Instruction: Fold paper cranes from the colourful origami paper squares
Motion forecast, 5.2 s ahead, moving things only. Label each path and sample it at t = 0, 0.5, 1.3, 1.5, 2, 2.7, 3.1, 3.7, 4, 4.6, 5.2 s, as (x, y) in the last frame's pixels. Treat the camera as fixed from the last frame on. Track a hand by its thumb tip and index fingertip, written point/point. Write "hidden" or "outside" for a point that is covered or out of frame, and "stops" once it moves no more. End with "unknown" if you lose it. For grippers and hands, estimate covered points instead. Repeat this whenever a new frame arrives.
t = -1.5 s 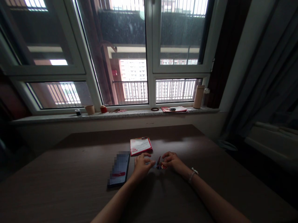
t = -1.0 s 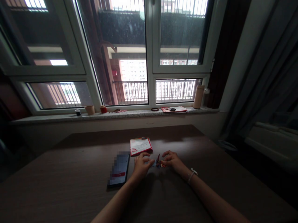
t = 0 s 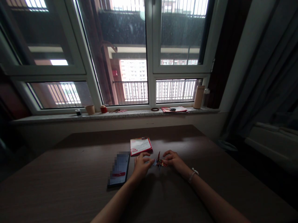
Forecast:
colourful folded paper crane: (159, 163) (160, 165) (158, 165) (158, 165) (160, 163) (180, 154) (192, 153) (192, 153) (192, 152) (190, 155) (190, 155)
left hand: (153, 160)/(153, 163) (155, 164)/(156, 159) (155, 168)/(155, 161) (155, 168)/(155, 162) (157, 167)/(158, 161) (177, 157)/(178, 151) (187, 155)/(188, 150) (187, 154)/(188, 149) (186, 154)/(186, 148) (171, 155)/(171, 150) (157, 165)/(159, 160)
right hand: (161, 161)/(164, 163) (162, 162)/(165, 165) (163, 164)/(161, 157) (164, 168)/(163, 163) (166, 165)/(164, 165) (186, 158)/(184, 157) (198, 157)/(195, 156) (197, 158)/(194, 157) (197, 156)/(195, 156) (183, 150)/(180, 148) (167, 159)/(163, 160)

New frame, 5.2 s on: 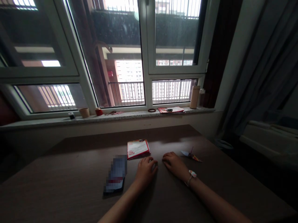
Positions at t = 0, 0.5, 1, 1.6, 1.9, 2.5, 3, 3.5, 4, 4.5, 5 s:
red-bordered printed paper square: (138, 148) (138, 148) (138, 148) (138, 149) (138, 150) (138, 151) (149, 154) (160, 160) (161, 167) stops
left hand: (156, 167)/(157, 162) (156, 165)/(157, 161) (142, 160)/(142, 155) (139, 162)/(140, 160) (141, 161)/(141, 159) (142, 158)/(142, 156) (150, 161)/(150, 159) (158, 169)/(161, 166) (155, 170)/(158, 166) (154, 171)/(159, 164) (157, 170)/(156, 160)
right hand: (165, 161)/(161, 162) (164, 162)/(161, 161) (150, 157)/(145, 154) (144, 156)/(143, 158) (145, 156)/(145, 158) (146, 157)/(145, 159) (159, 161)/(157, 162) (169, 169)/(168, 171) (168, 168)/(164, 165) (168, 164)/(162, 161) (162, 169)/(160, 158)

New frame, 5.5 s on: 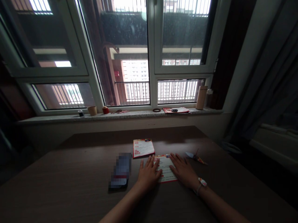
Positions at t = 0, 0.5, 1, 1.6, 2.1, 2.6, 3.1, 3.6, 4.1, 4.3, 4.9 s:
red-bordered printed paper square: (166, 168) (164, 166) (164, 166) (165, 166) (164, 169) (164, 169) (164, 169) (164, 168) (162, 164) (162, 164) (165, 164)
right hand: (171, 167)/(169, 157) (167, 168)/(163, 160) (166, 170)/(165, 158) (168, 169)/(171, 156) (170, 184)/(166, 170) (170, 185)/(165, 170) (169, 180)/(166, 171) (169, 177)/(166, 171) (169, 179)/(166, 170) (169, 168)/(167, 168) (171, 164)/(171, 154)

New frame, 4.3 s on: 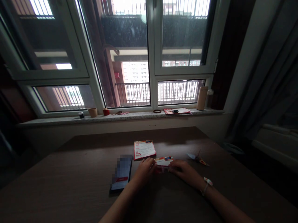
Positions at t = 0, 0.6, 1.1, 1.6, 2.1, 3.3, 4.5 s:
left hand: (156, 165)/(156, 167) (157, 169)/(161, 162) (159, 170)/(161, 166) (158, 170)/(160, 166) (157, 169)/(159, 165) (158, 168)/(159, 165) (159, 166)/(160, 163)
right hand: (170, 170)/(168, 170) (173, 166)/(173, 156) (172, 168)/(171, 161) (172, 167)/(172, 166) stops

